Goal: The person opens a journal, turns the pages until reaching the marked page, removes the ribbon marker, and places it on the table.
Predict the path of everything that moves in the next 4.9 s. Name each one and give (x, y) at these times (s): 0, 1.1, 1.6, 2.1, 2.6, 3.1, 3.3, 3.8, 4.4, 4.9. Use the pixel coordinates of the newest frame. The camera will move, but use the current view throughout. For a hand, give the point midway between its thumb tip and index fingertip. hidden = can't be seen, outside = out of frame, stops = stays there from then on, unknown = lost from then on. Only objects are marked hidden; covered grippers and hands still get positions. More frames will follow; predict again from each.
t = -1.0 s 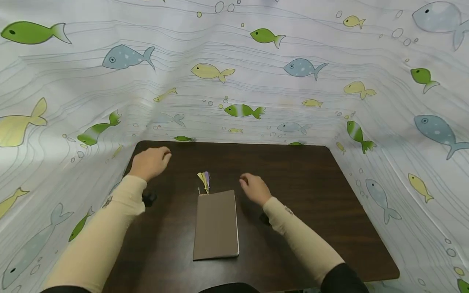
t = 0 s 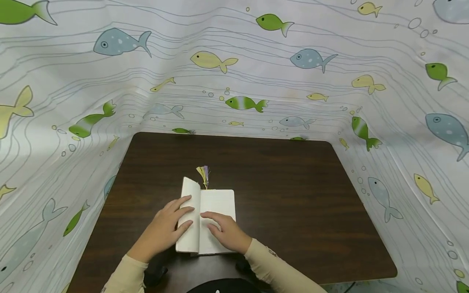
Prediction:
brown journal with white pages: (203, 221) (194, 223) stops
left hand: (188, 217) (163, 221) (160, 212) (164, 227) (161, 232) (159, 233) (159, 234) (159, 234) (157, 226) (158, 225)
right hand: (200, 221) (221, 222) (182, 246) (183, 250) (219, 236) (223, 241) (223, 241) (220, 234) (202, 234) (183, 250)

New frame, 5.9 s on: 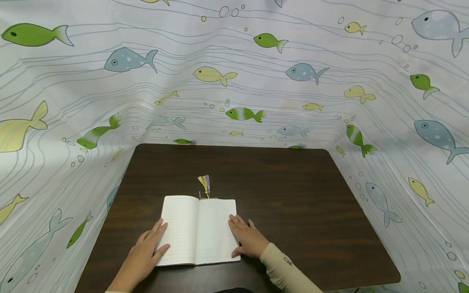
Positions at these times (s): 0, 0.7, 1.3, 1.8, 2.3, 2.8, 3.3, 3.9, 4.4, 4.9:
pale green bookmark with patterned ends and yellow tassel: hidden hidden (210, 229) (210, 229) (214, 226) (214, 226) (217, 225) (285, 199) (321, 199) (324, 201)
right hand: (225, 241) (225, 231) (198, 241) (189, 256) (210, 238) (211, 227) (214, 223) (286, 196) (326, 200) (291, 189)

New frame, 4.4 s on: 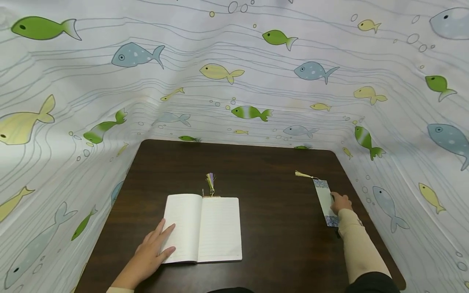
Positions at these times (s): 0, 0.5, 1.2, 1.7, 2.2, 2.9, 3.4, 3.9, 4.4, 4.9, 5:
right hand: (331, 202) (296, 190) (221, 243) (220, 239) (209, 228) (193, 251) (221, 239) (228, 237) (226, 235) (226, 224) (225, 223)

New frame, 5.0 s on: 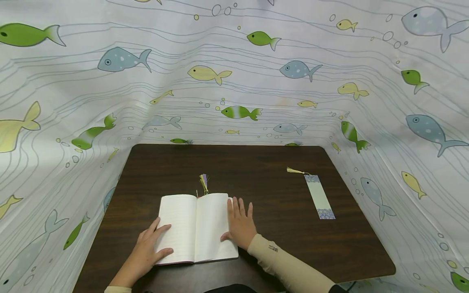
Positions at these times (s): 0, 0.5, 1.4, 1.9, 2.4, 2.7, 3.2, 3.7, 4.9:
left hand: (167, 242) (168, 242) (161, 234) (164, 236) (165, 239) (165, 240) (166, 240) (165, 240) (156, 230)
right hand: (220, 221) (210, 217) (188, 247) (217, 233) (223, 236) (223, 236) (221, 233) (221, 227) (187, 248)

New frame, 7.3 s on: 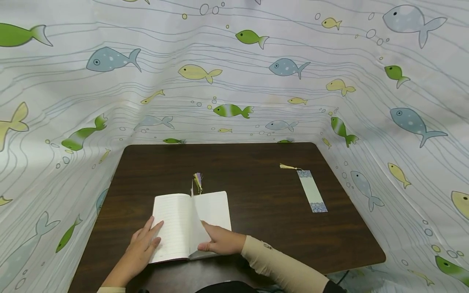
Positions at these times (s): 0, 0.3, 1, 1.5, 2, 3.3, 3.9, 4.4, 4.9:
left hand: (157, 232) (149, 225) (159, 236) (159, 236) (159, 237) (154, 235) (158, 230) (158, 236) (159, 237)
right hand: (190, 235) (182, 252) (202, 242) (219, 232) (218, 232) (177, 253) (175, 249) (206, 213) (192, 222)

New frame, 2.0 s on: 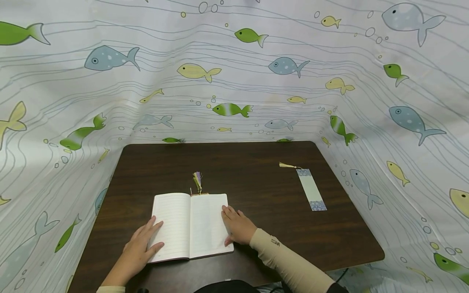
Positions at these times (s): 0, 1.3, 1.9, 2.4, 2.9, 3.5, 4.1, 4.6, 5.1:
dark blue and olive bookmark with green tassel: hidden (200, 221) (200, 221) (200, 221) (198, 224) (210, 214) (287, 189) stops
right hand: (218, 231) (177, 252) (175, 248) (206, 212) (192, 221) (206, 208) (282, 187) (266, 184) (216, 233)

